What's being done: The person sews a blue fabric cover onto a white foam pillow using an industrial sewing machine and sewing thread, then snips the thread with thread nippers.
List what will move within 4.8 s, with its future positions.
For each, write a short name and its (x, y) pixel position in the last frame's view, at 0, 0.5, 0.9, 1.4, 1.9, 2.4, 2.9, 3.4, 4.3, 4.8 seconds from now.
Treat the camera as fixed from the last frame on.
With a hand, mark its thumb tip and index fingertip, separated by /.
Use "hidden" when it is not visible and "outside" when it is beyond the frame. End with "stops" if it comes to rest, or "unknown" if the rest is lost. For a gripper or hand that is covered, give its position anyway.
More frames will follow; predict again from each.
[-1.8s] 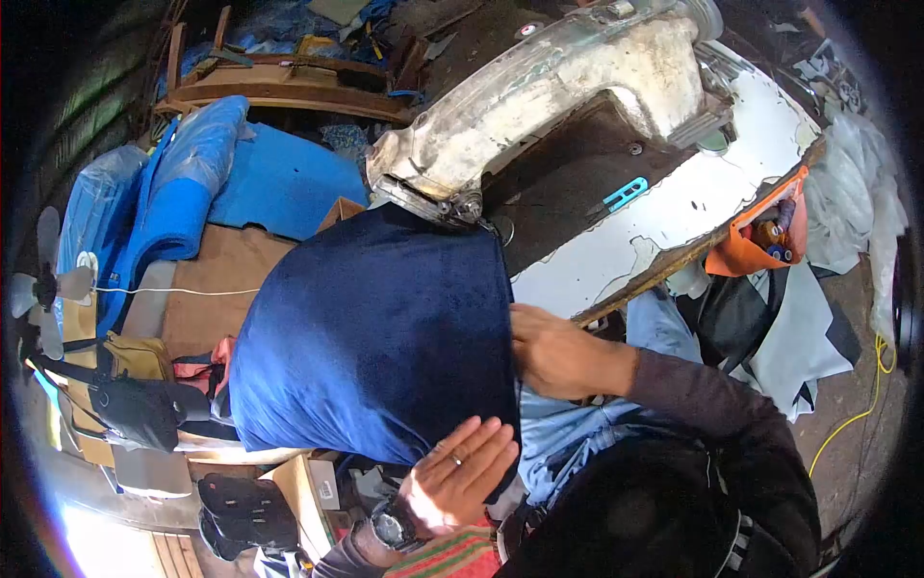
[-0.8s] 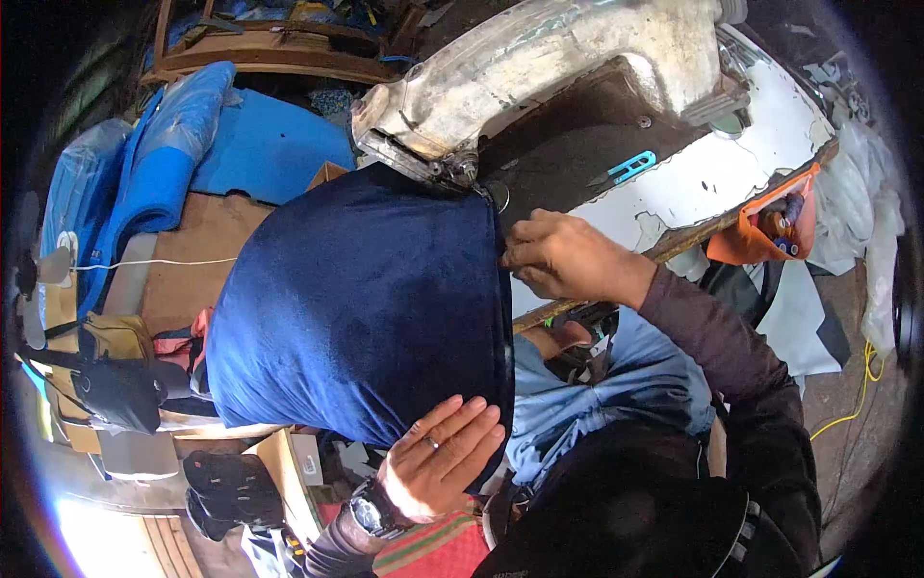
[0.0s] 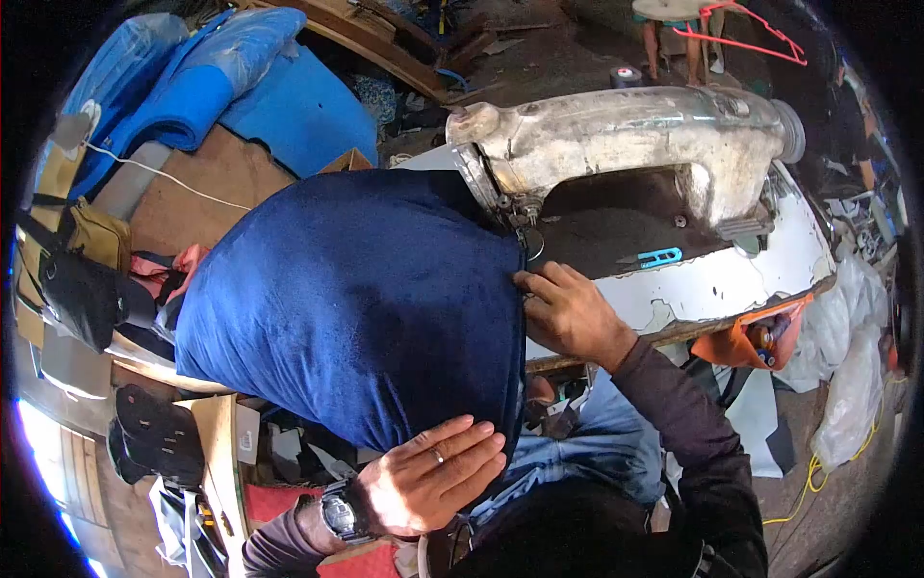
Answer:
pillow in navy blue fabric cover: (361, 301) (361, 301) (363, 305) (370, 290) (368, 290) (372, 280) (373, 280) (372, 278) (371, 271) (372, 264)
left hand: (470, 482)/(495, 456) (470, 479)/(495, 457) (484, 507)/(496, 453) (500, 318)/(490, 302) (493, 318)/(483, 301) (491, 314)/(483, 297) (486, 312)/(476, 299) (482, 307)/(473, 293) (484, 292)/(477, 279) (486, 278)/(474, 272)
right hand: (532, 322)/(527, 305) (528, 312)/(517, 289) (534, 318)/(523, 300) (550, 322)/(540, 307) (547, 321)/(534, 306) (544, 320)/(532, 305) (543, 319)/(531, 304) (541, 313)/(531, 300) (540, 302)/(527, 286) (541, 296)/(523, 275)

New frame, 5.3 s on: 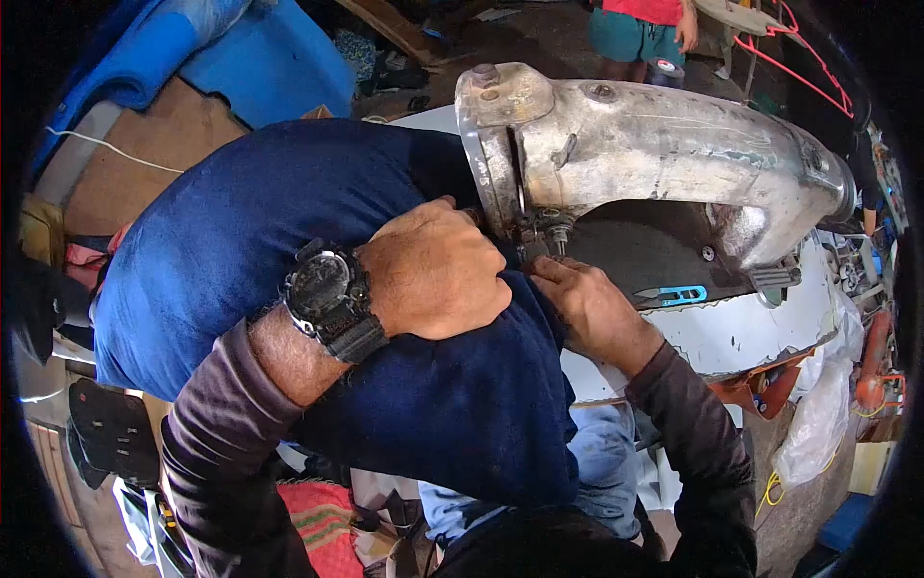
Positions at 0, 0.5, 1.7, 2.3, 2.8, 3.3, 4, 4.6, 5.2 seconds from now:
pillow in navy blue fabric cover: (332, 263) (337, 282) (450, 384) (416, 361) (419, 361) (400, 354) (408, 356) (417, 368) (412, 379)
left hand: (483, 288)/(465, 277) (496, 308)/(507, 279) (501, 501)/(535, 504) (497, 530)/(521, 525) (502, 524)/(524, 529) (503, 526)/(529, 526) (505, 517)/(527, 528) stops
right hand: (543, 309)/(526, 285) (552, 311)/(546, 290) (567, 488)/(559, 486) (525, 472)/(526, 455) (549, 435)/(555, 404) (537, 434)/(540, 418) (549, 432)/(543, 413) (548, 447)/(555, 431) (569, 466)/(567, 453)

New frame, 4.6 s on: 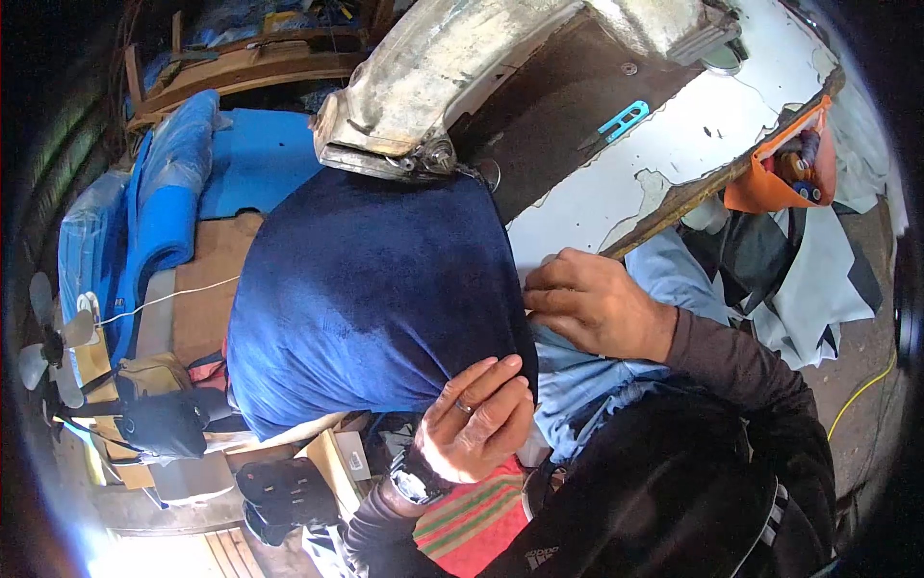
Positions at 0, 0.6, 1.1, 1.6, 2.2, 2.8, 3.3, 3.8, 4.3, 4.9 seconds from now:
pillow in navy blue fabric cover: (375, 296) (367, 303) (367, 298) (360, 295) (358, 294) (351, 293) (345, 292) (347, 284) (350, 268) (347, 267)
left hand: (515, 399)/(523, 400) (515, 397)/(525, 395) (514, 392)/(510, 359) (516, 376)/(518, 334) (512, 372)/(517, 333) (509, 375)/(515, 333) (515, 384)/(515, 346) (468, 265)/(459, 251) (482, 248)/(473, 226) (481, 248)/(474, 230)
right hand: (544, 321)/(531, 302) (550, 330)/(536, 317) (554, 385)/(544, 368) (535, 236)/(527, 228) (512, 225)/(496, 217) (519, 255)/(496, 241) (528, 264)/(505, 250) (544, 258)/(525, 251) stops

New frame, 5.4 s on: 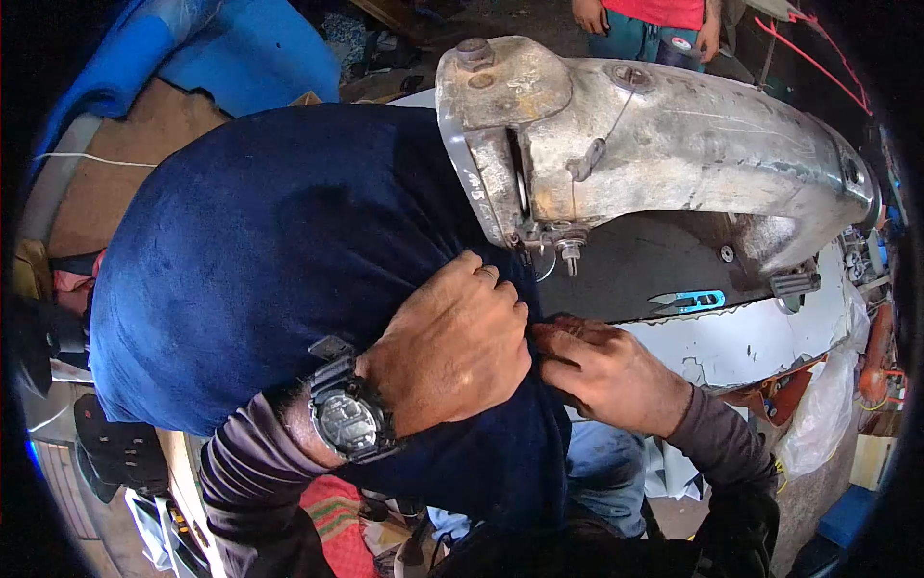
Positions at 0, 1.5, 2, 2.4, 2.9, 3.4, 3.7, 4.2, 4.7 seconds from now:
pillow in navy blue fabric cover: (308, 272) (302, 257) (298, 252) (299, 248) (294, 243) (298, 259) (301, 242) stops
left hand: (515, 347)/(503, 324) (494, 307)/(476, 300) (491, 297)/(480, 287) (494, 286)/(485, 274) (503, 274)/(484, 260) (521, 378)/(501, 332) (512, 367)/(494, 324) (510, 359)/(491, 318) (516, 331)/(482, 310)
right hand: (560, 385)/(551, 370) (552, 348)/(535, 328) (554, 334)/(535, 314) (555, 324)/(537, 304) (556, 313)/(538, 294) (559, 333)/(547, 307) (560, 341)/(547, 312) (558, 336)/(545, 307) (556, 318)/(541, 291)

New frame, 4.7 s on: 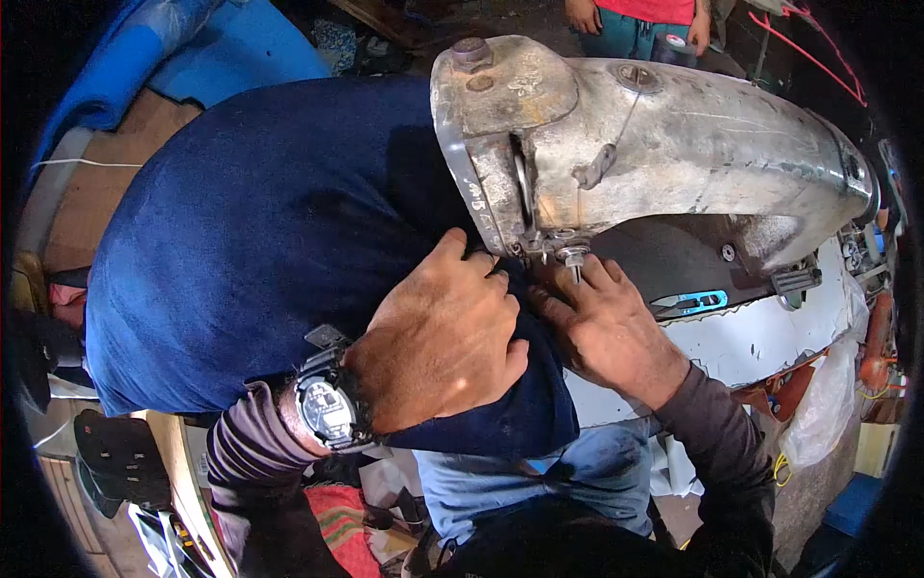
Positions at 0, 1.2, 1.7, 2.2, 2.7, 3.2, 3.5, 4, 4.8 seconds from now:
pillow in navy blue fabric cover: (292, 249) (326, 285) (322, 281) (360, 279) (335, 280) (331, 280) (321, 274) (318, 272) (294, 247)
left hand: (519, 341)/(483, 320) (493, 376)/(526, 341) (506, 395)/(518, 369) (522, 429)/(532, 393) (519, 439)/(546, 413) (517, 453)/(555, 422) (514, 462)/(559, 431) (525, 456)/(552, 433) (505, 387)/(516, 346)
right hand: (558, 324)/(542, 297) (582, 412)/(578, 391) (567, 447)/(558, 420) (573, 438)/(569, 415) (552, 316)/(557, 303) (585, 378)/(578, 359) (571, 417)/(557, 392) (578, 425)/(572, 405) (566, 424)/(569, 409)

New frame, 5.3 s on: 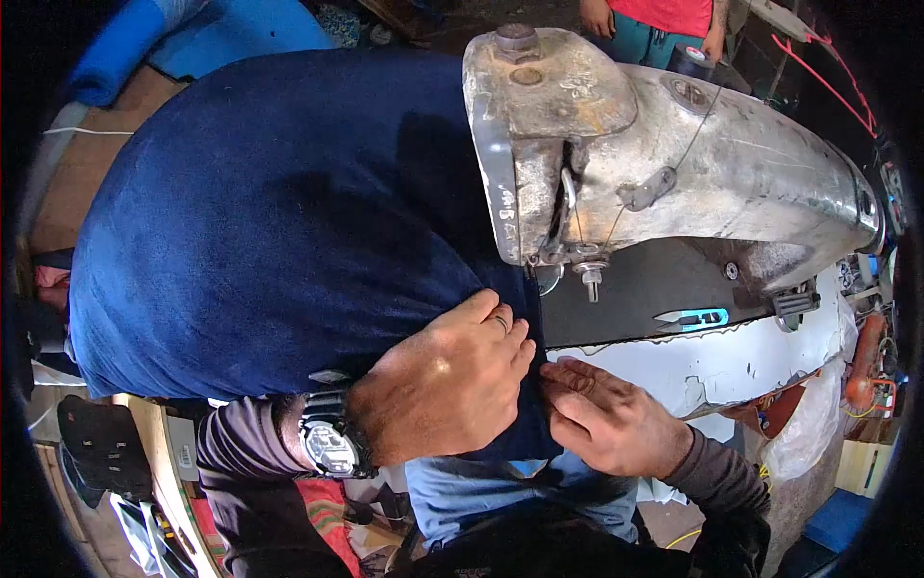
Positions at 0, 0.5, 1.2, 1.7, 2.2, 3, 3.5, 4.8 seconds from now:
pillow in navy blue fabric cover: (292, 228) (291, 225) (291, 213) (290, 207) (290, 200) (285, 198) (286, 208) (280, 204)
left hand: (506, 393)/(520, 346) (507, 384)/(517, 339) (509, 347)/(497, 319) (508, 341)/(488, 327) (504, 317)/(490, 303) (507, 318)/(512, 286) (487, 367)/(507, 339) (494, 321)/(503, 304)
right hand: (564, 430)/(566, 417) (564, 421)/(567, 410) (565, 391)/(561, 377) (568, 383)/(563, 368) (567, 366)/(560, 351) (558, 354)/(550, 338) (552, 384)/(540, 357) (542, 358)/(533, 325)

